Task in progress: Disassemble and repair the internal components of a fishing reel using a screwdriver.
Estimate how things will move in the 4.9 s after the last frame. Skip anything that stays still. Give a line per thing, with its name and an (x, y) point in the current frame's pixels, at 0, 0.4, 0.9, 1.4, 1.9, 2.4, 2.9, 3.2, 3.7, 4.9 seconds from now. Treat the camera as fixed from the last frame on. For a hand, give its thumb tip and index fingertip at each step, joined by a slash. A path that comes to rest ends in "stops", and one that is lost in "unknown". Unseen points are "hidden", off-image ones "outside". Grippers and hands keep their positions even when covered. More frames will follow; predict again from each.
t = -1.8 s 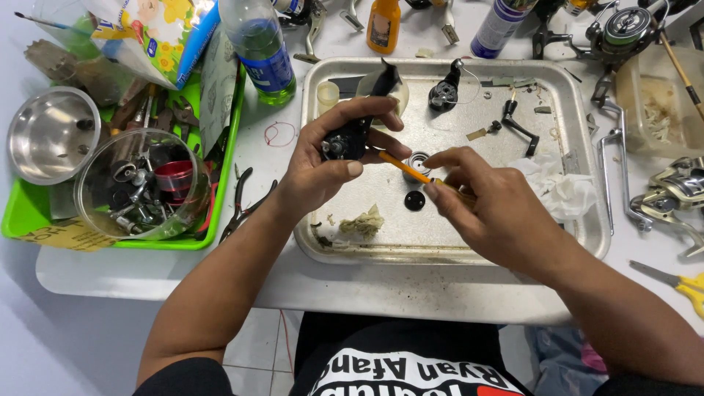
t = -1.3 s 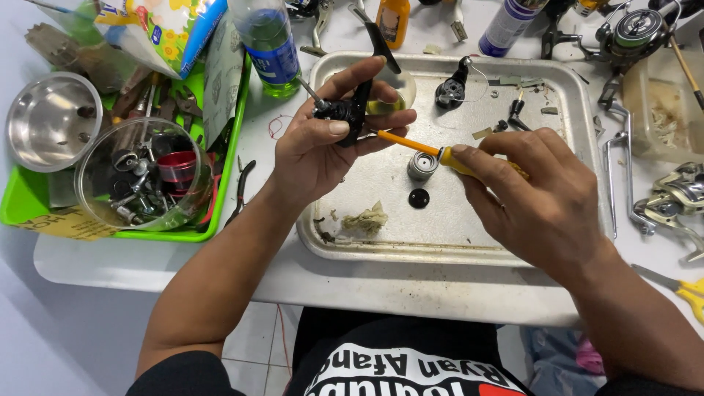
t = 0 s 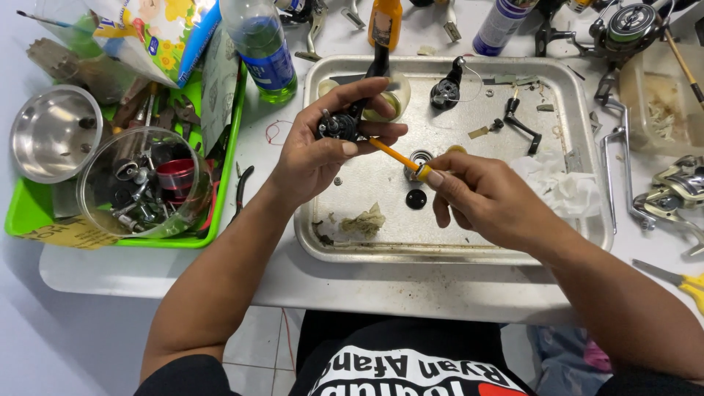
black fishing reel body: (343, 123) (340, 114) (341, 116) (339, 121) (333, 120) (337, 127) (333, 112) (335, 111) (339, 116) (342, 123)
yellow-orange screwdriver: (422, 172) (428, 157) (430, 158) (424, 162) (418, 161) (418, 172) (422, 157) (423, 155) (423, 156) (419, 167)
left hand: (356, 147)/(382, 85) (341, 134)/(373, 72) (341, 136)/(377, 76) (352, 147)/(380, 84) (348, 147)/(373, 85) (353, 151)/(382, 94) (336, 130)/(368, 74) (337, 131)/(371, 74) (340, 132)/(375, 78) (351, 148)/(387, 93)
right hand: (428, 178)/(419, 189) (431, 169)/(435, 145) (433, 167)/(436, 146) (422, 174)/(430, 150) (419, 182)/(432, 163) (421, 168)/(409, 186) (425, 163)/(425, 147) (432, 152)/(421, 146) (435, 152)/(421, 144) (419, 187)/(421, 158)

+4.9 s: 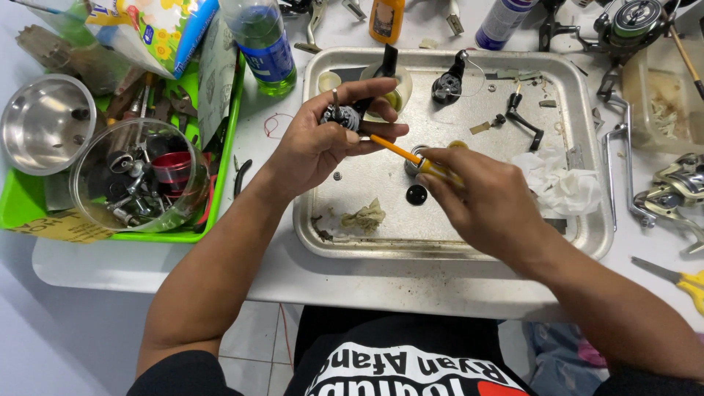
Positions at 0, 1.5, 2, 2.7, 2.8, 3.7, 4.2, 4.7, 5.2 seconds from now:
yellow-orange screwdriver: (422, 163) (425, 153) (421, 160) (428, 147) (428, 148) (422, 152) (428, 148) (425, 154) (425, 157)
left hand: (354, 143)/(391, 87) (345, 134)/(385, 79) (358, 147)/(395, 90) (341, 128)/(378, 64) (344, 130)/(380, 68) (349, 132)/(378, 62) (344, 125)/(379, 69) (351, 137)/(387, 79) (353, 143)/(389, 77)
right hand: (422, 183)/(424, 154) (431, 157)/(421, 139) (426, 163)/(417, 146) (430, 156)/(428, 136) (428, 156)/(430, 139) (435, 147)/(420, 159) (427, 156)/(429, 140) (424, 156)/(424, 144) (432, 153)/(420, 160)

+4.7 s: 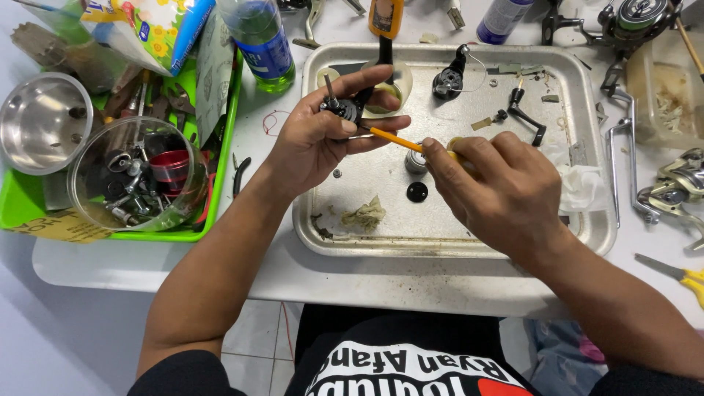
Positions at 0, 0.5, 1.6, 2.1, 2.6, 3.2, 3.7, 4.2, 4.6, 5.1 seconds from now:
yellow-orange screwdriver: (426, 151) (426, 154) (421, 155) (424, 152) (422, 147) (421, 153) (416, 161) (430, 143) (421, 145) (416, 155)
left hand: (351, 134)/(387, 75) (353, 140)/(389, 72) (363, 140)/(391, 78) (345, 125)/(380, 66) (341, 121)/(379, 65) (349, 137)/(386, 76) (364, 144)/(394, 81) (345, 121)/(375, 59) (336, 121)/(375, 59) (350, 133)/(385, 72)
right hand: (425, 153)/(425, 141) (433, 150)/(421, 157) (418, 163)/(419, 147) (425, 169)/(424, 143) (423, 152)/(421, 142) (420, 156)/(418, 146) (413, 170)/(413, 152) (431, 164)/(431, 137) (423, 154)/(421, 140) (421, 158)/(416, 150)

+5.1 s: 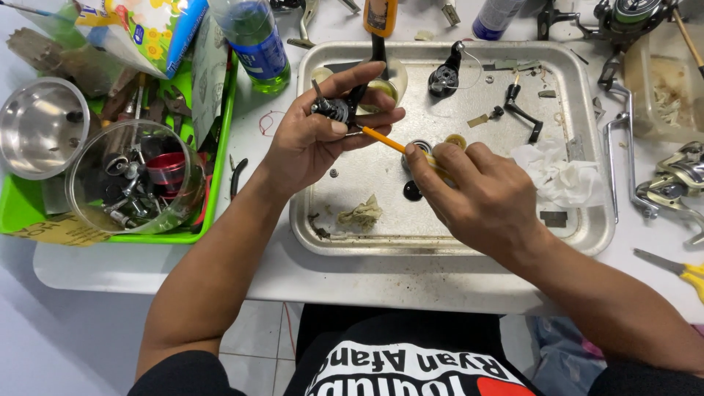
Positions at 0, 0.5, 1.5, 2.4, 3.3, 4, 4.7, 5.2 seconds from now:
black fishing reel body: (339, 111) (339, 116) (344, 110) (348, 118) (348, 125) stops
yellow-orange screwdriver: (411, 153) (415, 161) (411, 154) (411, 153) (413, 159) (410, 161) (414, 171) (412, 153)
left hand: (344, 132)/(379, 70) (351, 141)/(383, 74) (350, 120)/(378, 64) (355, 120)/(385, 85) (358, 127)/(390, 112) (357, 130)/(385, 116) (365, 128)/(379, 115) (354, 118)/(373, 109)
right hand: (417, 156)/(411, 148) (420, 165)/(411, 166) (413, 159)/(409, 148) (429, 149)/(406, 152) (426, 153)/(408, 158) (421, 156)/(405, 162) (423, 178)/(405, 167) (432, 155)/(407, 147)

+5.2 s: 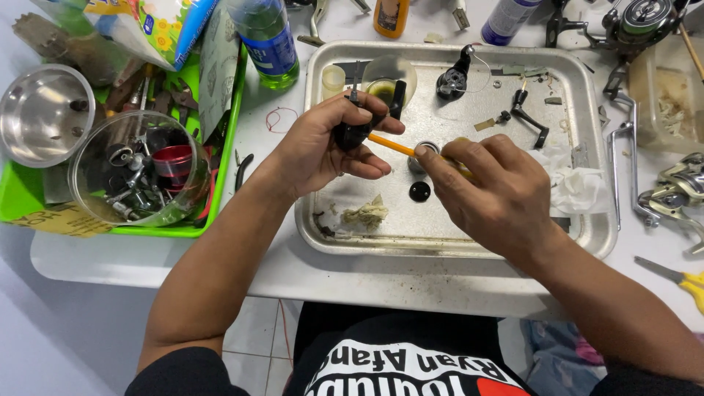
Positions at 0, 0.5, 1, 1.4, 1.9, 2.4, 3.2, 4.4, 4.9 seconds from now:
yellow-orange screwdriver: (421, 155) (421, 157) (417, 166) (421, 172) (421, 153) (422, 154) (416, 162) (419, 175) (437, 151)
left hand: (364, 118)/(382, 110) (367, 119)/(381, 110) (379, 128)/(379, 117) (378, 126)/(377, 110) (369, 111)/(372, 113) (371, 115)/(373, 118) (376, 120)/(374, 117) (373, 128)/(371, 99) (352, 129)/(373, 78)
right hand: (440, 158)/(416, 149) (441, 166)/(419, 154) (440, 180)/(415, 165) (427, 176)/(408, 166) (431, 160)/(418, 153) (421, 160)/(417, 152) (422, 168)/(412, 159) (418, 189)/(404, 165) (444, 167)/(433, 138)

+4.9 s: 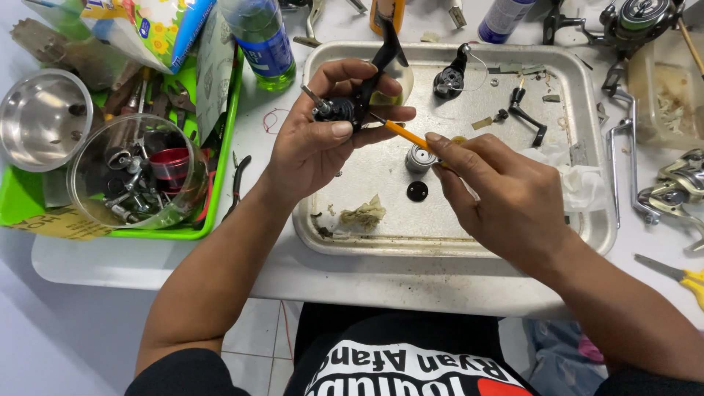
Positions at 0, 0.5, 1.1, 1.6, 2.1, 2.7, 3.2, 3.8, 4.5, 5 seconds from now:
black fishing reel body: (347, 111) (350, 120) (352, 129) (341, 107) (349, 110) (348, 112) (347, 112) (353, 126) (352, 135) (347, 132)
yellow-orange screwdriver: (435, 148) (432, 149) (431, 162) (425, 156) (427, 161) (427, 166) (428, 166) (422, 173) stops
left hand: (349, 128)/(370, 77) (366, 141)/(386, 91) (373, 149)/(394, 102) (343, 114)/(370, 70) (348, 124)/(378, 77) (351, 129)/(382, 82) (352, 130)/(383, 82) (368, 147)/(393, 97) (370, 160)/(397, 110) (366, 154)/(387, 100)
right hand: (443, 165)/(431, 135) (439, 157)/(426, 139) (423, 181)/(418, 151) (431, 170)/(421, 142) (432, 174)/(421, 146) (429, 178)/(421, 151) (431, 181)/(421, 151) (425, 184)/(413, 159) (417, 188)/(410, 186) (423, 173)/(404, 174)

